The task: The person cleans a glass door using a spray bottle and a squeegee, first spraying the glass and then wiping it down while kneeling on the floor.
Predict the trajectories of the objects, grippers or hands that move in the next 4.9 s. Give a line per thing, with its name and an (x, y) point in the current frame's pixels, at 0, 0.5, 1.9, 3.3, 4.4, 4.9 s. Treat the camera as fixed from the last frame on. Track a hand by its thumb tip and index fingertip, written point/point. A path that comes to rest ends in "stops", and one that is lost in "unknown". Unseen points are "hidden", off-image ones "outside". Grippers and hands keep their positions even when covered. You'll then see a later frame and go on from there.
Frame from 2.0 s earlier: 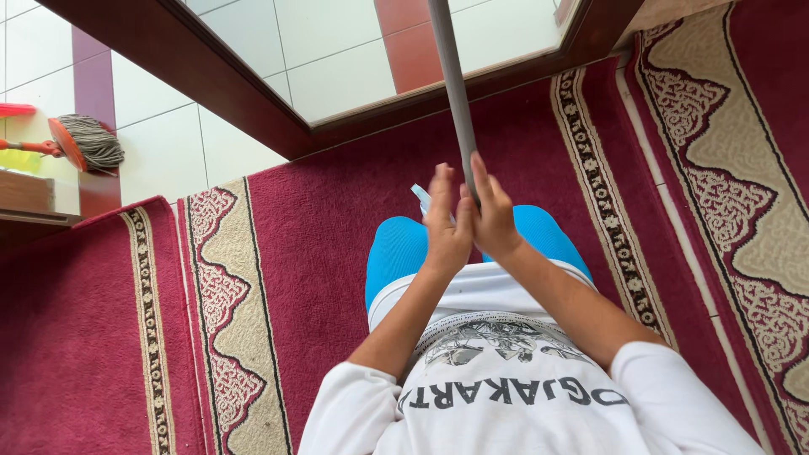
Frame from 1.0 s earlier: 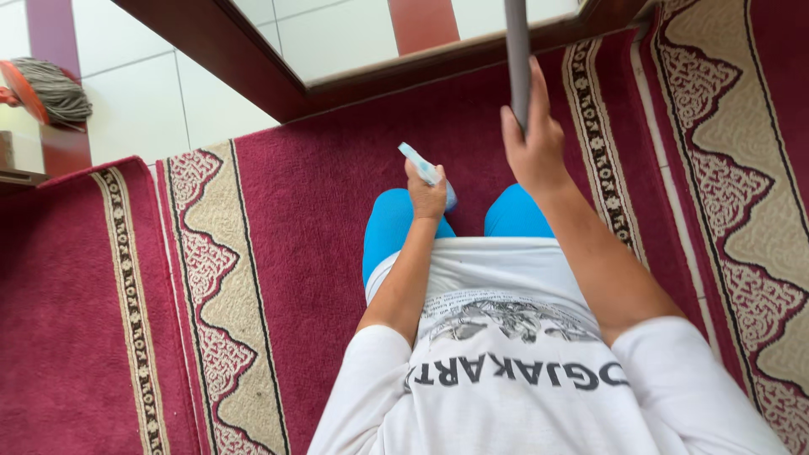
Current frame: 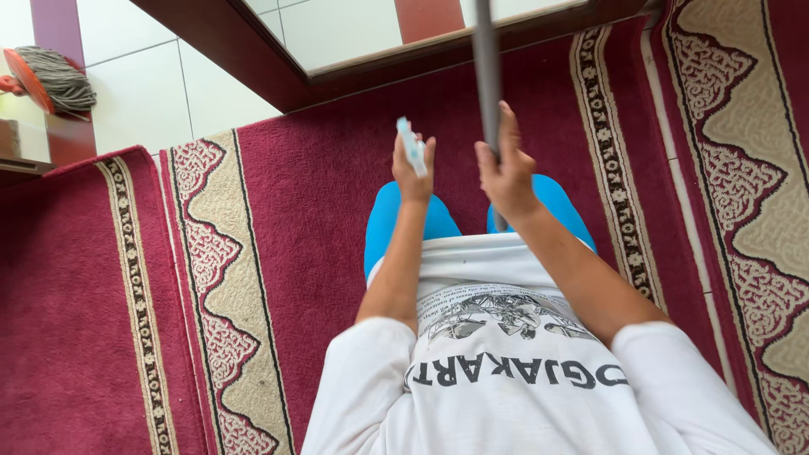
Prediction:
squeegee with red head and gray handle: (487, 63) (471, 57) (472, 19) (594, 20) outside outside
light blue spray bottle: (413, 154) (418, 175) (441, 181) stops
left hand: (435, 142)/(409, 124) (449, 170)/(426, 152) (454, 184)/(444, 157) stops
right hand: (483, 146)/(501, 110) (467, 145)/(483, 110) (460, 105)/(478, 69) (645, 57)/(642, 59) outside (684, 29)/outside

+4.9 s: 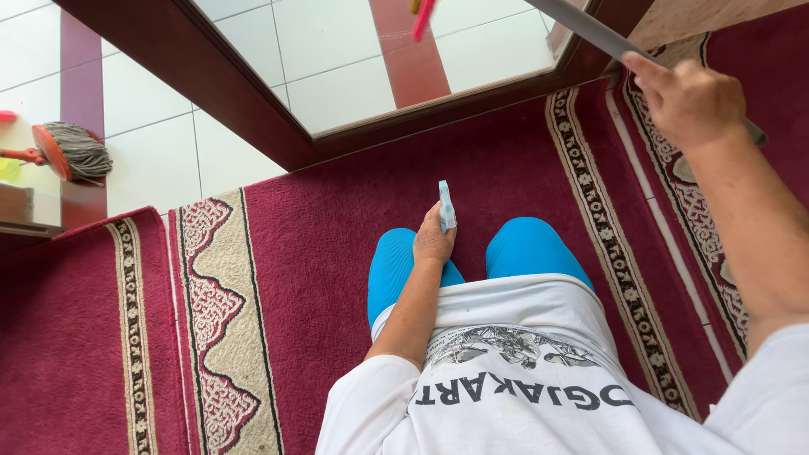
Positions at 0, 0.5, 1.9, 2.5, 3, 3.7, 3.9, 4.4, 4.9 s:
squeegee with red head and gray handle: (582, 23) (464, 9) outside (443, 50) (545, 118) (512, 87) (556, 106) (470, 101) (443, 82)
right hand: (641, 80)/(625, 57) (521, 57)/(500, 37) (500, 54)/(493, 17) (516, 117)/(504, 95) (585, 161)/(569, 147) (565, 131)/(560, 125) (602, 153)/(594, 138) (524, 120)/(508, 114) (504, 107)/(483, 97)

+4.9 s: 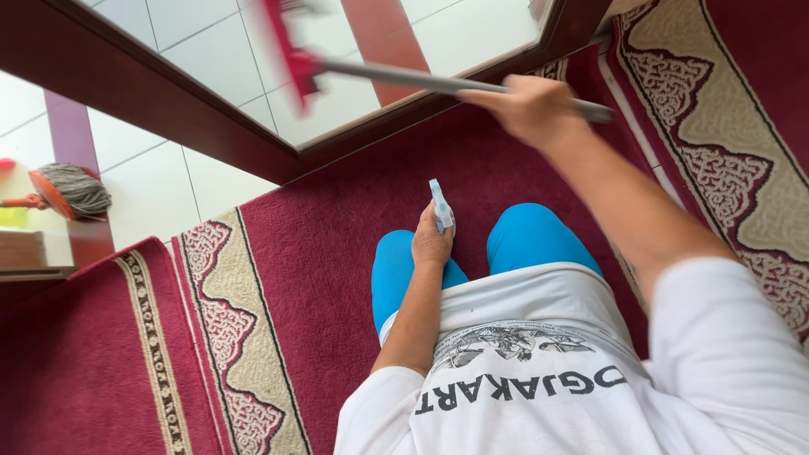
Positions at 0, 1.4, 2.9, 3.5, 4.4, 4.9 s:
squeegee with red head and gray handle: (417, 80) (525, 167) (532, 80) (509, 58) (487, 78) (498, 6)
light blue spray bottle: (442, 212) (456, 95) (458, 234) stops
left hand: (451, 220)/(439, 200) (463, 68)/(438, 31) (469, 237)/(460, 212) (465, 237)/(457, 212) stops
right hand: (485, 96)/(461, 89) (567, 232)/(565, 211) (592, 131)/(585, 107) (573, 123)/(564, 102) (532, 161)/(535, 133) (529, 128)/(539, 94)

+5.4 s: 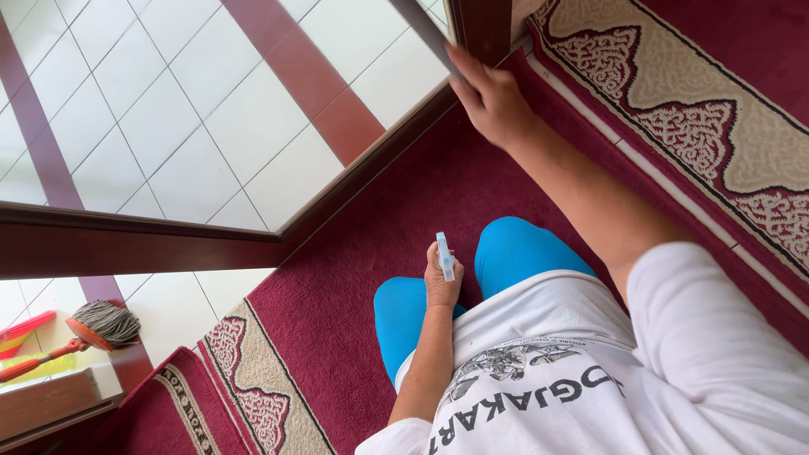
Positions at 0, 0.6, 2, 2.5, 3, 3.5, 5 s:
squeegee with red head and gray handle: (421, 21) (417, 60) (409, 113) (333, 92) (220, 126) (370, 140) (412, 137)
light blue spray bottle: (446, 260) (449, 259) (456, 254) (459, 253) stops
left hand: (457, 263)/(446, 242) (460, 262)/(448, 239) (467, 258)/(450, 233) stops
right hand: (454, 84)/(452, 47) (485, 151)/(482, 122) (487, 182)/(475, 158) (425, 171)/(414, 147) (345, 160)/(318, 141) (462, 184)/(442, 164) (498, 184)/(478, 167)

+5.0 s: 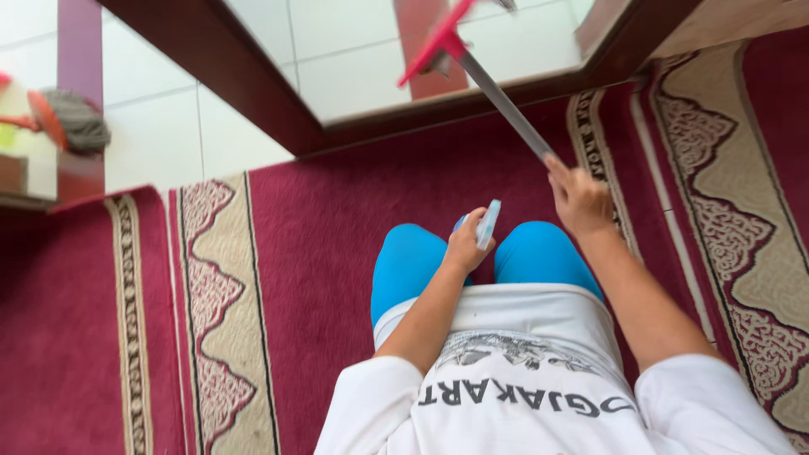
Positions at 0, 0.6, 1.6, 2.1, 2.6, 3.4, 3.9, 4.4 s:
squeegee with red head and gray handle: (496, 97) (545, 98) (639, 72) (396, 68) (588, 48) (526, 74) (597, 20) outside
right hand: (551, 178)/(545, 154) (598, 133)/(625, 148) (696, 120)/(683, 103) (485, 73)/(449, 69) (662, 88)/(646, 76) (555, 174)/(563, 146) (584, 114)/(606, 92) (588, 49)/(617, 4)

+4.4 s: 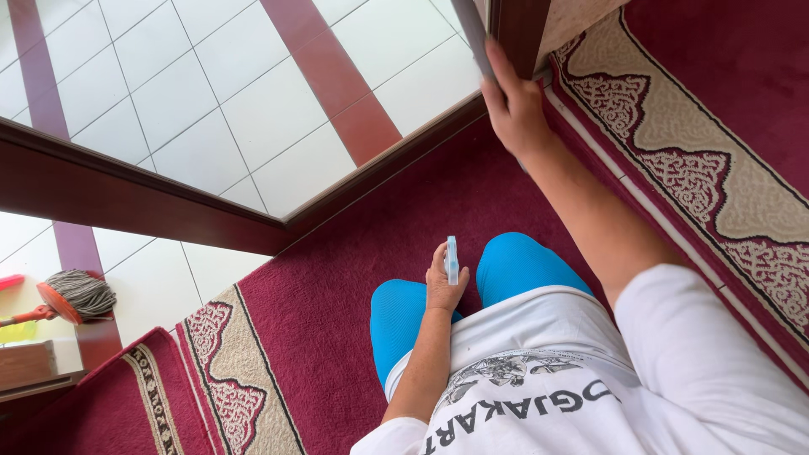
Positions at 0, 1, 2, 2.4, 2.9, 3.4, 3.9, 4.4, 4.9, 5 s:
squeegee with red head and gray handle: (473, 28) (430, 63) (344, 152) (342, 161) (309, 151) (304, 151) (276, 173) (245, 158) (302, 171) (300, 165)
left hand: (466, 271)/(451, 243) (456, 289)/(429, 250) (436, 265)/(397, 250) (403, 235)/(374, 219) (374, 214)/(340, 197) (402, 260)/(373, 247) (388, 273)/(361, 263) (342, 228)/(302, 215) (405, 274)/(374, 260) (399, 255)/(365, 242)
right hand: (485, 84)/(490, 45) (450, 145)/(458, 113) (436, 277)/(432, 241) (505, 256)/(498, 234) (498, 238)/(492, 219) stops

